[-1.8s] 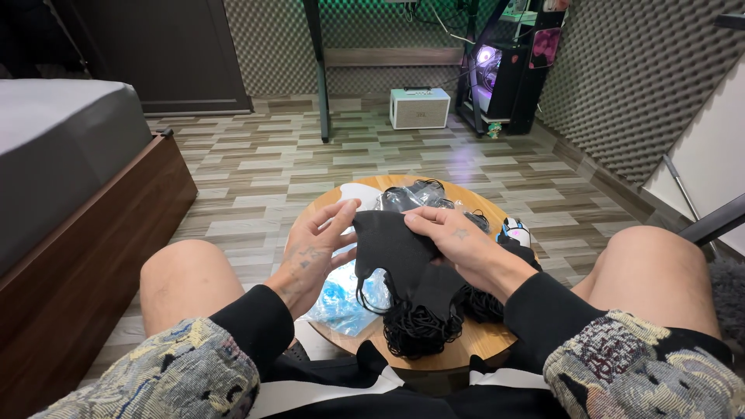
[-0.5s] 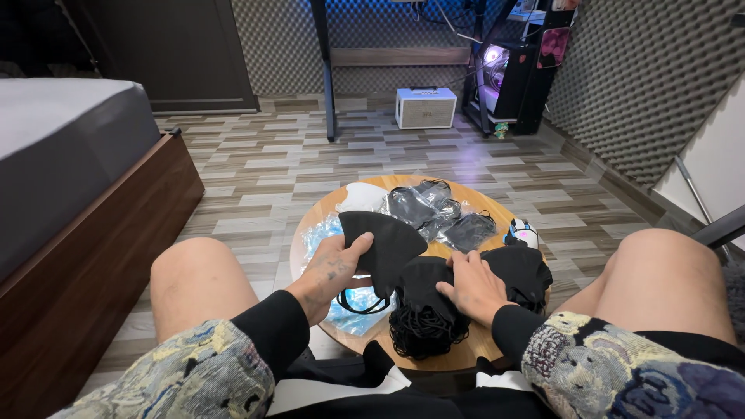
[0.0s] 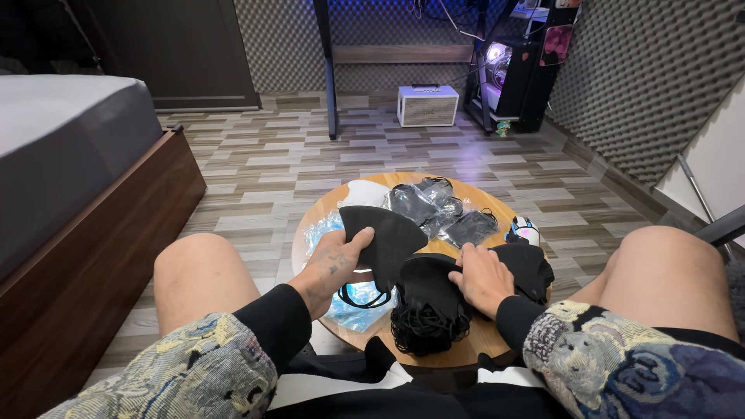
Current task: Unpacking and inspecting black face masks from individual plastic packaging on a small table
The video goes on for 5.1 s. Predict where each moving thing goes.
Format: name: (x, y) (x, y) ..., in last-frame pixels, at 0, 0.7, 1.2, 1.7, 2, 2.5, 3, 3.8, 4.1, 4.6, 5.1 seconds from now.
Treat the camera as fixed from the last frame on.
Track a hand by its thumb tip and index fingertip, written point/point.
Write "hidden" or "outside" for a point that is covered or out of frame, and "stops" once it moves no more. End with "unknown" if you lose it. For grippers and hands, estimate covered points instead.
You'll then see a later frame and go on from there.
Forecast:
stack of black face masks: (383, 237) (381, 236) (375, 234) (383, 234) (386, 235) (391, 233) (406, 233) (403, 234) (389, 233) stops
black face mask: (428, 279) (450, 245) (459, 275) (400, 235) (401, 235) (401, 236) hidden hidden hidden hidden hidden
left hand: (378, 224)/(381, 238) (371, 225)/(374, 241) (368, 221)/(368, 236) (389, 222)/(393, 250) (396, 221)/(400, 249) (383, 210)/(396, 237) (372, 193)/(380, 194) (395, 211)/(404, 225) (373, 214)/(384, 231) stops
right hand: (452, 276)/(464, 265) (468, 230)/(466, 227) (473, 250)/(470, 255) (423, 220)/(428, 213) (423, 224)/(431, 221) (421, 212)/(426, 211) (430, 211)/(419, 222) (422, 204)/(414, 220) (435, 226)/(428, 242) (436, 283)/(447, 256) (455, 254)/(458, 250)

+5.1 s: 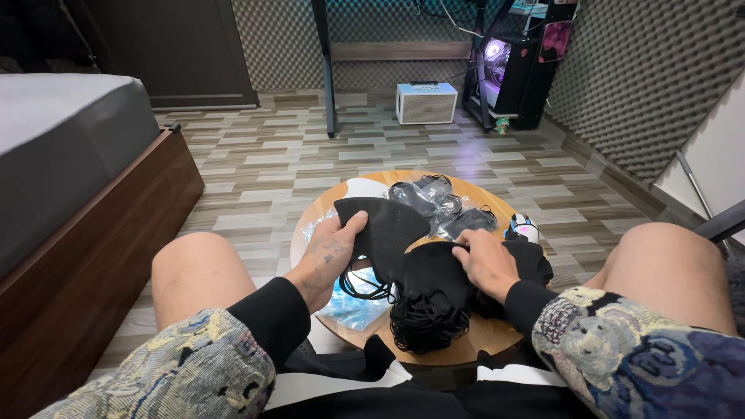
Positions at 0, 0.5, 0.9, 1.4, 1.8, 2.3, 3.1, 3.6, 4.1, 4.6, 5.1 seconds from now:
stack of black face masks: (383, 230) (373, 230) (370, 233) (384, 233) (395, 230) (402, 230) (389, 229) (389, 230) (383, 230) (372, 224) (384, 226)
black face mask: (434, 270) (481, 256) (406, 238) (399, 232) (400, 229) hidden hidden hidden hidden hidden hidden
black face mask: hidden hidden hidden hidden hidden hidden (422, 278) (429, 278) (463, 253) (404, 237) (404, 236)
left hand: (368, 211)/(380, 228) (358, 207)/(365, 219) (381, 208)/(389, 227) (380, 192)/(400, 227) (376, 196)/(389, 217) (365, 188)/(373, 189) (381, 216)/(383, 231) (381, 218)/(381, 230) (376, 217)/(375, 230) (390, 219)/(392, 236) (396, 214)/(399, 238)
right hand: (454, 251)/(457, 248) (481, 232)/(477, 230) (412, 217)/(415, 212) (413, 214)/(421, 209) (411, 198)/(407, 204) (419, 204)/(407, 210) (430, 276)/(440, 262) (449, 268)/(459, 258) (478, 238)/(478, 236) (418, 218)/(424, 218) (423, 212)/(428, 211)

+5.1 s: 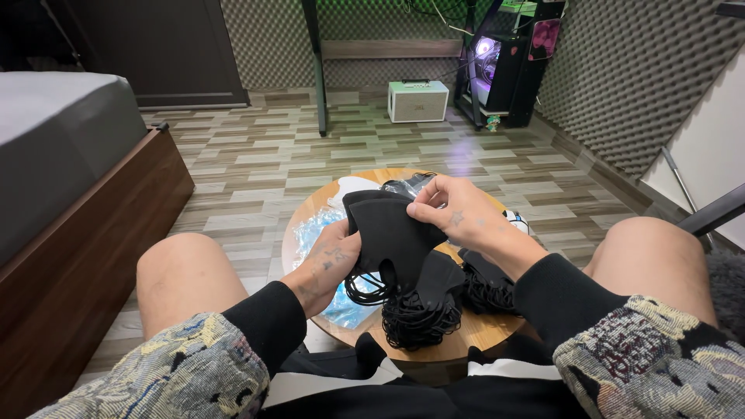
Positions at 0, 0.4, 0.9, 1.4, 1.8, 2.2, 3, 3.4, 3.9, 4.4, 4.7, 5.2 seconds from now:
stack of black face masks: (375, 223) (384, 228) (392, 230) (394, 234) (393, 233) (389, 229) (381, 220) (381, 220) (376, 221) (361, 219) (355, 218) (367, 222)
black face mask: hidden hidden hidden hidden hidden hidden (422, 275) (425, 269) (427, 254) (443, 243) (422, 246) (392, 224)
left hand: (387, 212)/(390, 235) (358, 181)/(382, 215) (363, 189)/(365, 195) (349, 184)/(365, 198) (348, 181)/(363, 193) (380, 213)/(380, 228) (372, 209)/(375, 221) (371, 210)/(375, 223) (369, 209)/(371, 222) (354, 203)/(356, 215) (353, 205)/(356, 217) (383, 206)/(388, 229)
right hand: (414, 209)/(419, 208) (414, 208)/(419, 204) (415, 202)/(409, 211) (412, 206)/(403, 219) (412, 202)/(401, 208) (428, 196)/(415, 218) (438, 271)/(450, 255) (443, 259)/(449, 256) (441, 227)/(439, 225) (447, 217)/(447, 218) (426, 210)/(426, 218) (403, 200)/(415, 201)

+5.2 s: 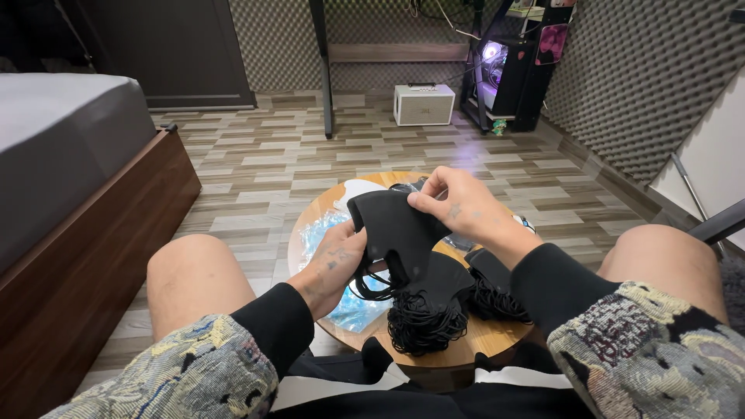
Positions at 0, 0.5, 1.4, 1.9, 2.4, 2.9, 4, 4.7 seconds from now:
stack of black face masks: (375, 226) (395, 227) (399, 230) (388, 225) (387, 224) (385, 227) (370, 214) (390, 233)
black face mask: hidden hidden hidden hidden (424, 276) (430, 274) (406, 246) (403, 234)
left hand: (392, 210)/(396, 233) (384, 204)/(392, 219) (375, 183)/(386, 201) (386, 214)/(384, 226) (383, 214)/(381, 224) (382, 214)/(379, 224) (382, 216)/(383, 236) (371, 188)/(400, 232)
right hand: (411, 204)/(423, 205) (412, 193)/(416, 203) (418, 203)/(410, 214) (432, 247)/(432, 246) (437, 284)/(450, 258) (448, 265)/(457, 260) (419, 228)/(416, 222) (415, 212)/(422, 211)

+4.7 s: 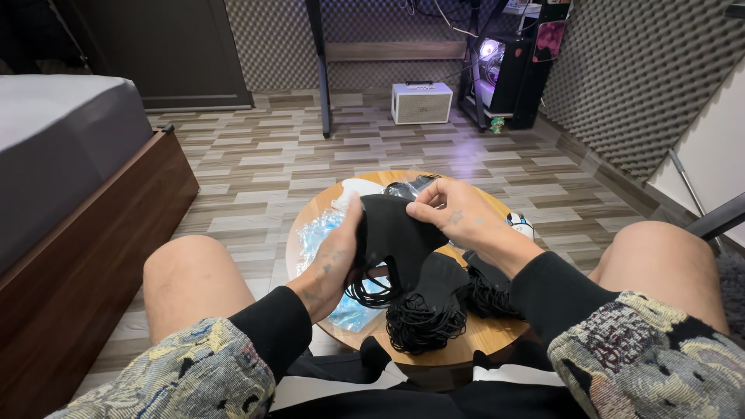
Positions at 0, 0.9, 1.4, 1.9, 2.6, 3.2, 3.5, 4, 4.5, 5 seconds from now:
stack of black face masks: (387, 232) (396, 235) (395, 232) (395, 234) (388, 232) (387, 229) (385, 234) (380, 229) (367, 215) (376, 222)
black face mask: hidden hidden hidden hidden hidden (424, 277) (431, 270) (452, 225) (409, 244) (399, 236)
left hand: (366, 187)/(396, 231) (362, 189)/(369, 191) (355, 184)/(370, 190) (395, 214)/(393, 221) (381, 216)/(383, 231) (381, 216)/(382, 228) (381, 218)/(382, 231) (373, 217)/(374, 229) (375, 214)/(380, 229) (387, 215)/(391, 229)
right hand: (411, 211)/(419, 209) (416, 209)/(407, 227) (415, 210)/(402, 224) (412, 211)/(406, 225) (425, 252)/(433, 250) (441, 274)/(448, 255) (447, 259)/(450, 253) (470, 208)/(467, 204) (420, 221)/(412, 225) (408, 214)/(413, 203)

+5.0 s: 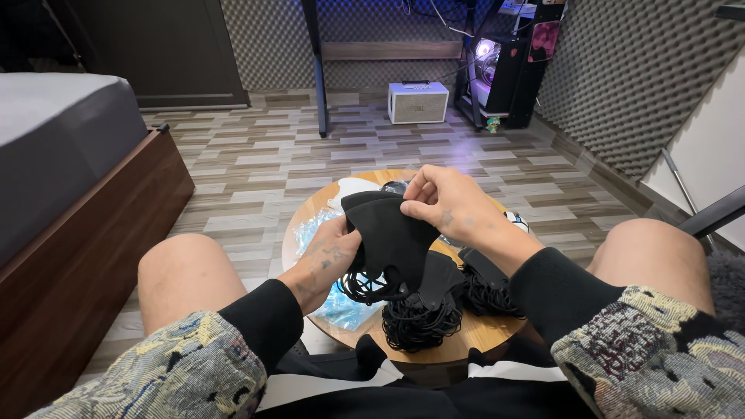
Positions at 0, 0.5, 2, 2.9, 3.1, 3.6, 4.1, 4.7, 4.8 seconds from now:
stack of black face masks: (372, 221) (381, 228) (397, 236) (381, 227) (380, 227) (380, 226) (379, 226) (370, 216) (365, 212)
black face mask: hidden hidden hidden (418, 273) (418, 273) (428, 268) (446, 252) (409, 261) (404, 243)
left hand: (383, 214)/(387, 228) (374, 195)/(388, 219) (392, 206)/(393, 219) (378, 220)/(375, 229) (377, 220)/(375, 228) (377, 218)/(375, 227) (376, 220)/(373, 231) (373, 225)/(373, 239) (379, 229)/(378, 244)
right hand: (404, 213)/(409, 202) (404, 208)/(411, 201) (409, 210)/(401, 213) (432, 279)/(443, 258) (434, 282)/(447, 256) (449, 258)/(453, 254) (466, 237)/(462, 230) (426, 234)/(420, 239) (415, 224)/(413, 220)

